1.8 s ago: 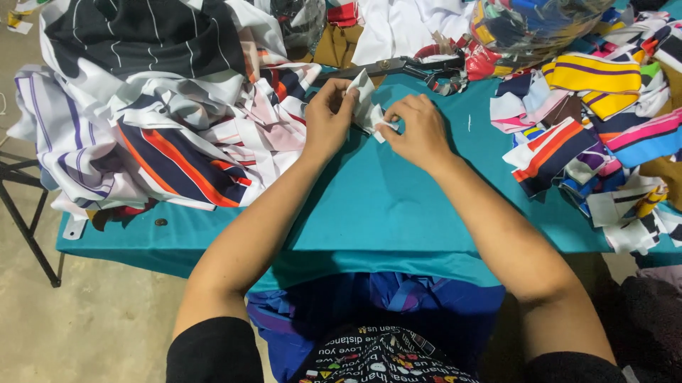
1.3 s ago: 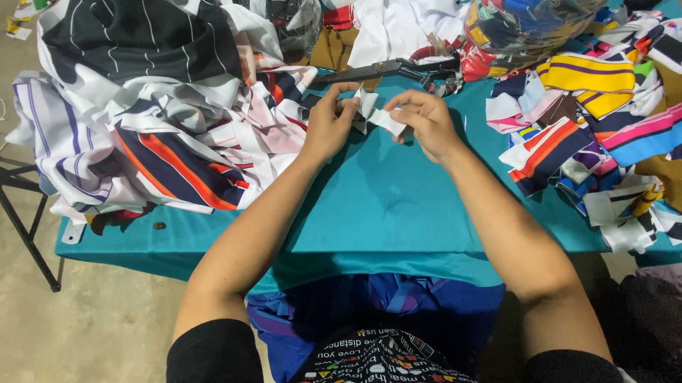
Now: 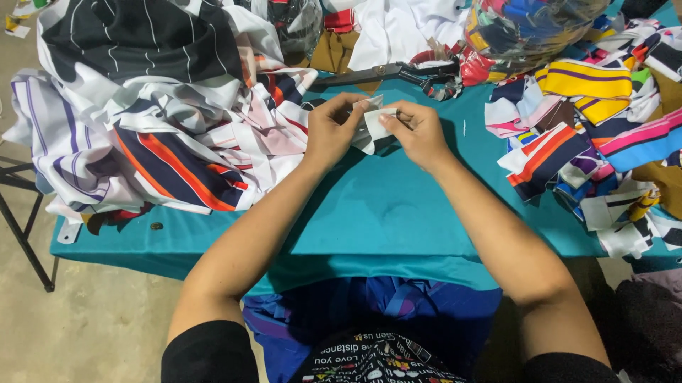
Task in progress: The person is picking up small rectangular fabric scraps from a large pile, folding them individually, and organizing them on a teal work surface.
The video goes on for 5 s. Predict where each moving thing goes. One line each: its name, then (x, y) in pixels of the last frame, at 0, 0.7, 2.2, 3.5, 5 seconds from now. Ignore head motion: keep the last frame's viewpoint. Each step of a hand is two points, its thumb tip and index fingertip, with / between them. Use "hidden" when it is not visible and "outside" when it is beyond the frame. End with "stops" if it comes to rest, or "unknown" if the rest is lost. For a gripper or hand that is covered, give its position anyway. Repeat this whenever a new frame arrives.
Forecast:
black fabric strip with white ends: (375, 128) (379, 130) (383, 132) (414, 96) (405, 112)
left hand: (368, 103)/(371, 97) (381, 113)/(384, 105) (379, 121)/(384, 124) (365, 110)/(366, 110) (359, 115)/(349, 118)
right hand: (383, 115)/(375, 113) (385, 110)/(381, 120) (381, 119)/(380, 110) (481, 61)/(484, 64) (471, 82)/(479, 83)

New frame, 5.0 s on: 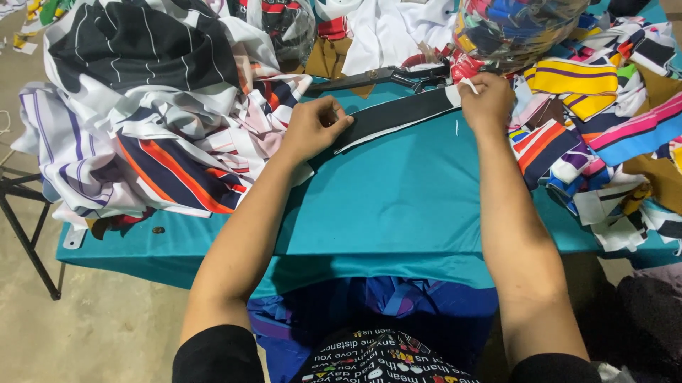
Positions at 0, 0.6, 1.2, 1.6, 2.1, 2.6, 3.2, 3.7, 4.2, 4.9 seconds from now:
black fabric strip with white ends: (396, 114) (403, 112) (402, 116) (362, 130) (366, 129) (372, 126) (372, 127) (371, 106) (368, 104) (375, 124)
left hand: (351, 118)/(342, 121) (351, 140)/(353, 129) (348, 133)/(348, 127) (335, 113)/(337, 108) (342, 120)/(340, 117) (348, 134)/(340, 124) (347, 129)/(350, 114) (337, 116)/(348, 102) (338, 109)/(343, 104) (346, 129)/(350, 119)
right hand: (461, 83)/(469, 84) (469, 80)/(471, 80) (464, 72)/(467, 74) (378, 103)/(379, 100) (381, 120)/(381, 103) (406, 85)/(406, 94) (395, 110)/(392, 98) (401, 98)/(389, 88) (401, 100)/(396, 94) (402, 105)/(403, 98)

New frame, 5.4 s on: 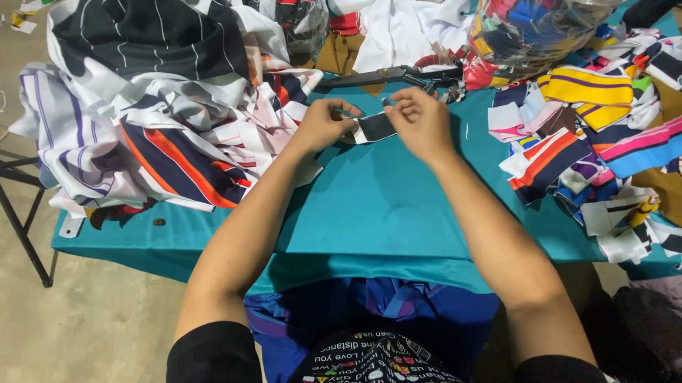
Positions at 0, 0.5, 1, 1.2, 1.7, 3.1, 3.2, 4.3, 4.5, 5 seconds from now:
black fabric strip with white ends: (375, 128) (358, 129) (377, 124) (379, 118) (377, 120) (361, 111) (355, 107) (380, 126) stops
left hand: (355, 127)/(360, 116) (357, 118)/(364, 114) (367, 123)/(379, 117) (370, 122)/(384, 108) (361, 128)/(369, 122) (357, 109)/(357, 107) (350, 106)/(350, 104) (372, 102)/(370, 98) (377, 118)/(379, 119) (366, 128)/(371, 109)
right hand: (392, 109)/(393, 100) (371, 124)/(362, 118) (389, 126)/(373, 94) (389, 120)/(384, 113) (384, 122)/(378, 116) (392, 110)/(391, 99) (388, 112)/(392, 107) (384, 116)/(382, 118) (386, 119)/(382, 124) (388, 117)/(382, 115)

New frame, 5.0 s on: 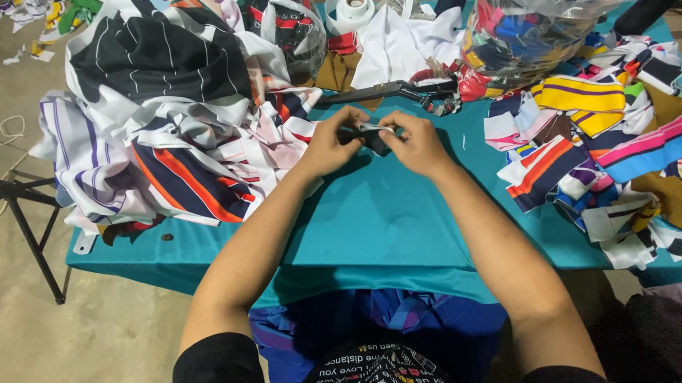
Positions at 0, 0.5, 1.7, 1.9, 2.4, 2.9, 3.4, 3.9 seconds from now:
black fabric strip with white ends: (375, 137) (375, 137) (382, 157) (381, 157) (371, 141) stops
left hand: (364, 141)/(368, 123) (369, 140)/(370, 135) (384, 153)/(385, 129) (381, 153)/(382, 138) (369, 143)/(369, 135) (368, 138)/(371, 128) (367, 132)/(370, 126) (368, 131)/(370, 131)

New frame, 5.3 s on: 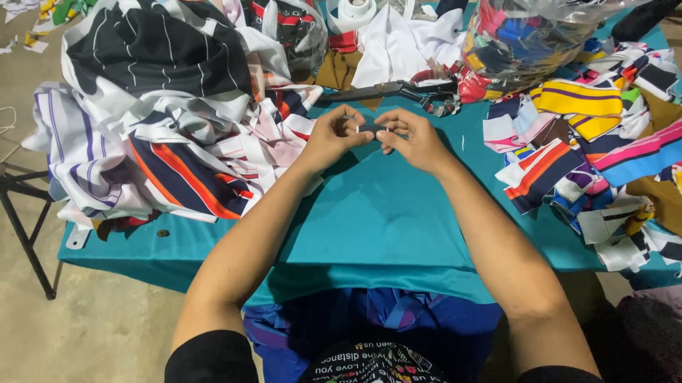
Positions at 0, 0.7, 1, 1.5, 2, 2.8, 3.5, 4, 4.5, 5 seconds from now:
black fabric strip with white ends: (372, 131) (377, 131) (379, 137) (425, 61) hidden hidden hidden hidden hidden hidden
pink and blue fabric strip with pale back: (516, 126) (516, 126) (516, 126) (516, 126) (516, 126) (516, 126) (516, 126) (516, 126) (524, 127) (463, 162)
yellow fabric strip with dark stripes: (579, 101) (579, 101) (579, 101) (579, 101) (579, 101) (579, 101) (579, 101) (579, 101) (579, 101) (536, 132)
left hand: (370, 135)/(364, 123) (369, 138)/(373, 126) (368, 140)/(369, 130) (415, 69)/(408, 63) outside (334, 175)/(344, 161) (393, 165)/(400, 161) (510, 156)/(514, 153) (505, 145)/(513, 138) (447, 171)/(449, 165)
right hand: (380, 135)/(379, 125) (380, 134)/(380, 123) (397, 109)/(409, 116) (424, 94)/(419, 112) (418, 112)/(411, 120) (338, 166)/(327, 140) (446, 182)/(440, 153) (558, 155)/(557, 163) (542, 155)/(534, 163) (533, 158)/(535, 166)

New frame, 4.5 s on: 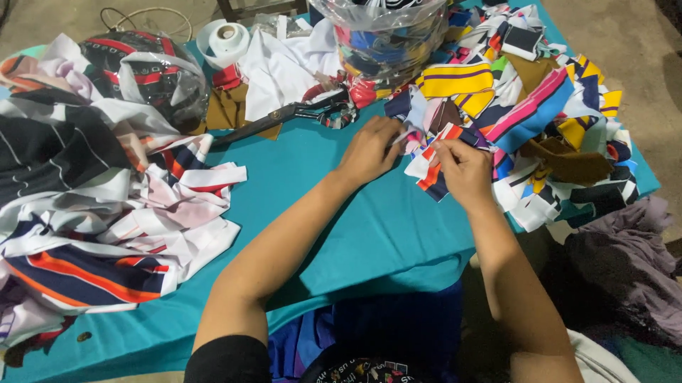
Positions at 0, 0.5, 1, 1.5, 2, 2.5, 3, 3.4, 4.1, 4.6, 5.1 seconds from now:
pink and blue fabric strip with pale back: (417, 117) (366, 170) (284, 202) (288, 203) (272, 207) (273, 194) (276, 202) (317, 197) (311, 191) (303, 187) (301, 195)
yellow fabric strip with dark stripes: (457, 83) (421, 125) (397, 155) (401, 133) (371, 149) stops
left hand: (402, 142)/(406, 134) (349, 187)/(349, 181) (262, 182)/(254, 190) (254, 166)/(248, 183) (237, 162)/(241, 162) (197, 154)/(198, 148) (230, 156)/(223, 156) (184, 153)/(189, 156) (280, 198)/(270, 176) (256, 172)/(261, 175) (260, 176)/(262, 194)
right hand: (435, 143)/(431, 153) (431, 146)/(435, 153) (400, 152)/(400, 159) (405, 107)/(423, 84) (270, 207)/(271, 186) (293, 185)/(296, 180) (323, 212)/(338, 205) (393, 144)/(397, 135) (270, 174)/(269, 149) (277, 136)/(278, 149) (266, 199)/(247, 166)

